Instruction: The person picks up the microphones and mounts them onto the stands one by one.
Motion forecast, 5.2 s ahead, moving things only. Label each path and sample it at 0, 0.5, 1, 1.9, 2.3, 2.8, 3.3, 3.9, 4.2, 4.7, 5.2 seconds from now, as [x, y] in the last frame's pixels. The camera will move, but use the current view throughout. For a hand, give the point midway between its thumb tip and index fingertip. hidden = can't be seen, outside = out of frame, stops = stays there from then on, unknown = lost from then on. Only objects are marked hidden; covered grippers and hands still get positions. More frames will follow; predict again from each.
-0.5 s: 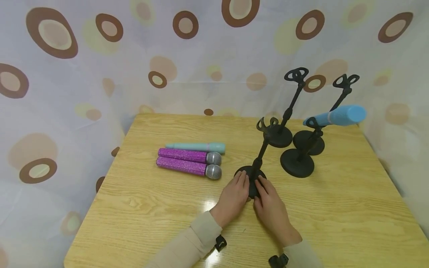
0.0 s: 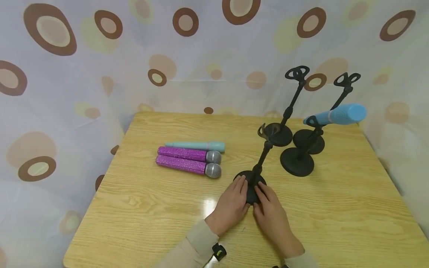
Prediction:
purple glitter microphone: [188, 165] [188, 165] [188, 165] [188, 165] [188, 165] [187, 170] [187, 175] [191, 178] [192, 178] [201, 173] [214, 163]
left hand: [251, 189] [250, 190] [250, 192] [226, 184] [205, 170] [195, 169] [194, 170] [198, 174] [199, 174] [209, 171] [219, 164]

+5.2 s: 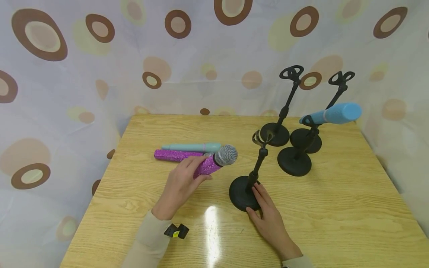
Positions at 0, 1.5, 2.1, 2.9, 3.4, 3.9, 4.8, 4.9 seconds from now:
purple glitter microphone: [210, 165] [242, 120] [269, 123] [267, 127] [267, 121] [267, 122] [268, 124] [269, 127]
left hand: [215, 166] [248, 123] [274, 123] [272, 129] [271, 130] [271, 130] [273, 133] [275, 134]

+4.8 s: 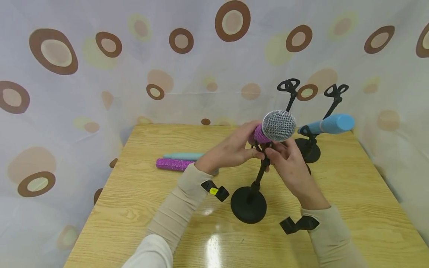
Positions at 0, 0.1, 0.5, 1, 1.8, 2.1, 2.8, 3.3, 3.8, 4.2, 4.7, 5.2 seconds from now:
purple glitter microphone: [266, 132] [267, 136] [269, 138] [272, 136] [272, 141] stops
left hand: [271, 142] [273, 142] [274, 145] [275, 144] [281, 148] [281, 149] [263, 157] [267, 180] [266, 190] stops
right hand: [272, 140] [272, 140] [270, 147] [269, 150] [264, 175] [258, 190] [250, 201] [252, 198] stops

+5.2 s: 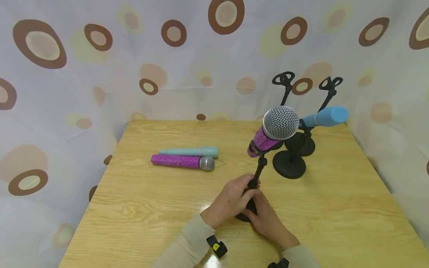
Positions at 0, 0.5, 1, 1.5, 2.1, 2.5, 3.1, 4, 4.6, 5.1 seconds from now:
black microphone stand: [255, 181] [254, 181] [254, 182] [253, 185] [253, 186] stops
purple glitter microphone: [268, 136] [267, 139] [266, 144] [264, 158] [263, 161] [263, 161] [264, 161] [262, 162] stops
left hand: [262, 185] [263, 181] [263, 181] [263, 182] [263, 182] [263, 184] [262, 185] [265, 188] [257, 189] [247, 200]

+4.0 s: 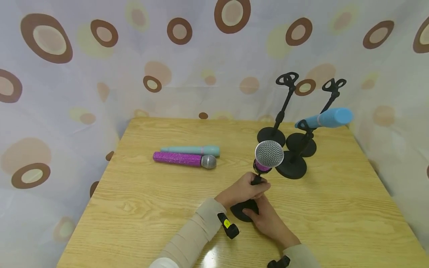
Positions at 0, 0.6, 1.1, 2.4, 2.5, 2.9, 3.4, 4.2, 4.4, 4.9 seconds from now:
black microphone stand: [255, 186] [253, 189] [254, 188] [275, 184] [277, 183] [288, 183] [302, 183] [323, 184] [328, 183] [336, 177]
purple glitter microphone: [265, 162] [264, 163] [264, 164] [291, 155] [294, 155] [307, 156] [322, 156] [349, 157] [354, 155] [363, 148]
left hand: [267, 187] [258, 188] [248, 199] [266, 194] [268, 194] [276, 194] [287, 196] [306, 198] [309, 196] [314, 191]
right hand: [249, 194] [249, 196] [249, 199] [267, 193] [269, 193] [277, 193] [289, 193] [309, 199] [313, 197] [321, 192]

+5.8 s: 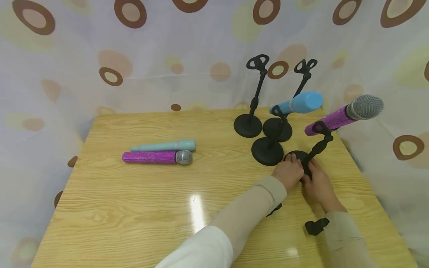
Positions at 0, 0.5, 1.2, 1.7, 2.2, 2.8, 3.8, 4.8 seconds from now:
black microphone stand: [255, 101] [255, 101] [255, 101] [255, 102] [256, 102] [245, 103] [212, 108] [211, 108]
left hand: [299, 164] [300, 168] [258, 145] [247, 136] [248, 137] [242, 137] [214, 140] [255, 130]
right hand: [304, 163] [306, 162] [270, 160] [250, 139] [249, 136] [243, 136] [220, 138] [260, 134]

